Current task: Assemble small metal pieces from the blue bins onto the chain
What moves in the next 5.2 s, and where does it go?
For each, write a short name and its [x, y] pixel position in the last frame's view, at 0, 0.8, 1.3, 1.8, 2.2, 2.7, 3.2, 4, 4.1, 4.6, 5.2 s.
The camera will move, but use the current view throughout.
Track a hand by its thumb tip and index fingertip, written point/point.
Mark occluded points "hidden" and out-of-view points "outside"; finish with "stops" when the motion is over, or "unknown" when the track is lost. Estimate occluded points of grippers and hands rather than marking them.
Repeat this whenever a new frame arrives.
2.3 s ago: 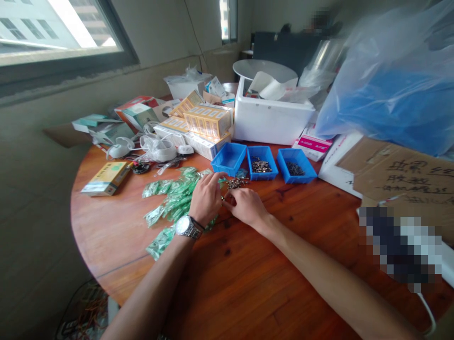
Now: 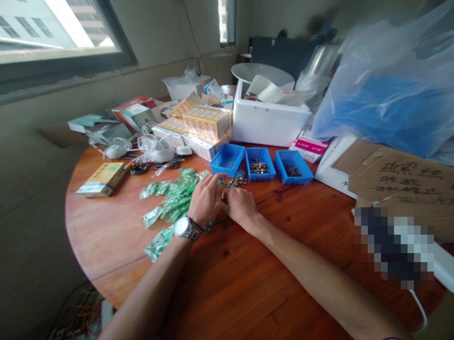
small metal piece: hidden [254, 186] [252, 191] [257, 173] hidden hidden hidden hidden hidden hidden hidden
small metal piece: hidden hidden hidden hidden hidden [230, 194] [254, 181] [258, 174] [261, 167] hidden hidden
right hand: [220, 201]/[223, 201] [258, 187]/[255, 186] [251, 192]/[251, 190] [260, 175]/[256, 174] [240, 188]/[234, 185] [231, 197]/[228, 196] [257, 180]/[253, 178] [261, 177]/[257, 174] [264, 170]/[259, 166] [220, 200]/[219, 196] [263, 181]/[261, 176]

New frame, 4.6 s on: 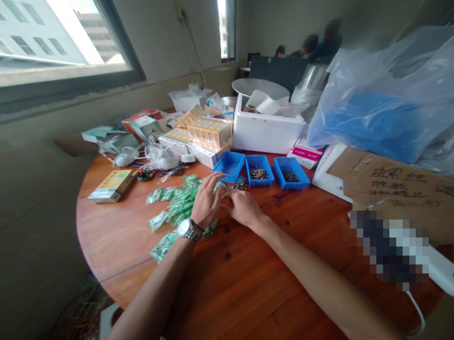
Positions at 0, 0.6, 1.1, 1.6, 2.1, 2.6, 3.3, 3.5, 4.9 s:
small metal piece: hidden [260, 183] [263, 182] [266, 166] hidden hidden hidden hidden hidden
small metal piece: hidden hidden hidden hidden hidden [243, 196] [254, 189] [260, 176] hidden
left hand: [222, 185]/[228, 176] [227, 188]/[232, 180] [230, 191]/[235, 182] stops
right hand: [222, 204]/[221, 201] [262, 186]/[260, 181] [264, 185]/[263, 180] [266, 169]/[266, 166] [236, 201]/[232, 199] [243, 198]/[244, 196] [255, 190]/[255, 188] [262, 178]/[260, 177] [251, 195]/[249, 193]

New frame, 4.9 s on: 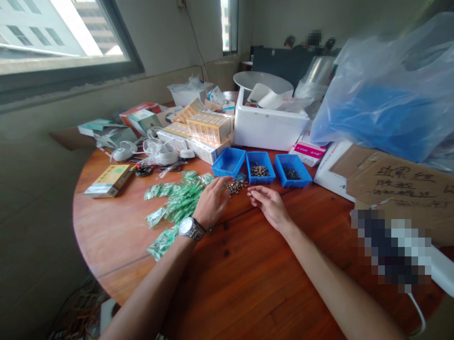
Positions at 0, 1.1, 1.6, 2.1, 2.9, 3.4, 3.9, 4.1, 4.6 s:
right hand: [251, 192]/[249, 190] [250, 174]/[246, 170] [226, 207]/[223, 208] [253, 194]/[253, 190] [262, 165]/[262, 160] [239, 197]/[235, 194] [242, 202]/[241, 199] [232, 212]/[233, 203] [231, 202]/[232, 197]

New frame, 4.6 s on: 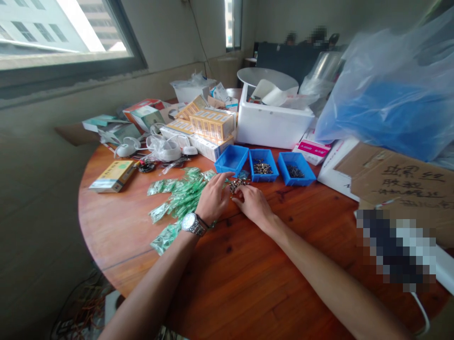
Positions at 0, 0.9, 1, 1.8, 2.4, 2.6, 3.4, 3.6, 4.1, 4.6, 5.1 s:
small metal piece: hidden [256, 193] [259, 191] [260, 182] hidden hidden hidden hidden hidden hidden hidden
right hand: [234, 199]/[235, 194] [258, 195]/[256, 193] [262, 193]/[258, 191] [262, 184]/[258, 182] [239, 188]/[231, 186] [229, 194]/[226, 196] [268, 187]/[265, 186] [266, 189]/[264, 188] [265, 191]/[259, 187] [258, 167]/[255, 162] [231, 192]/[228, 192]

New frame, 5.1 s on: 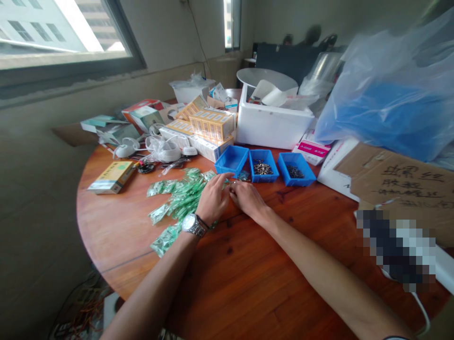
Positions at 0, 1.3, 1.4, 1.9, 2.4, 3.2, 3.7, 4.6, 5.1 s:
right hand: [231, 193]/[228, 193] [266, 190]/[262, 186] [265, 190]/[261, 186] [262, 167]/[257, 159] [237, 192]/[235, 190] [261, 192]/[262, 191] [262, 193]/[262, 189] [229, 189]/[228, 188] [241, 191]/[241, 190]

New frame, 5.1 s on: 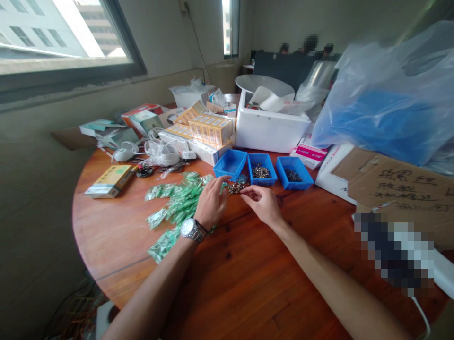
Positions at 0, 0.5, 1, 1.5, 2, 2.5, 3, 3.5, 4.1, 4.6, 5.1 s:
small metal piece: [240, 193] [263, 186] [259, 176] hidden hidden hidden hidden hidden hidden hidden hidden
small metal piece: hidden hidden hidden hidden [236, 194] [257, 190] [260, 182] hidden hidden hidden hidden
small metal piece: hidden hidden hidden hidden hidden hidden hidden hidden [232, 195] [259, 192] [259, 184]
right hand: [240, 195]/[239, 194] [265, 189]/[263, 185] [263, 178]/[257, 177] [243, 190]/[238, 188] [236, 197]/[235, 196] [260, 193]/[258, 189] [263, 185]/[258, 181] [247, 182]/[240, 179] [233, 198]/[230, 197] [261, 195]/[258, 190] [262, 186]/[257, 183]

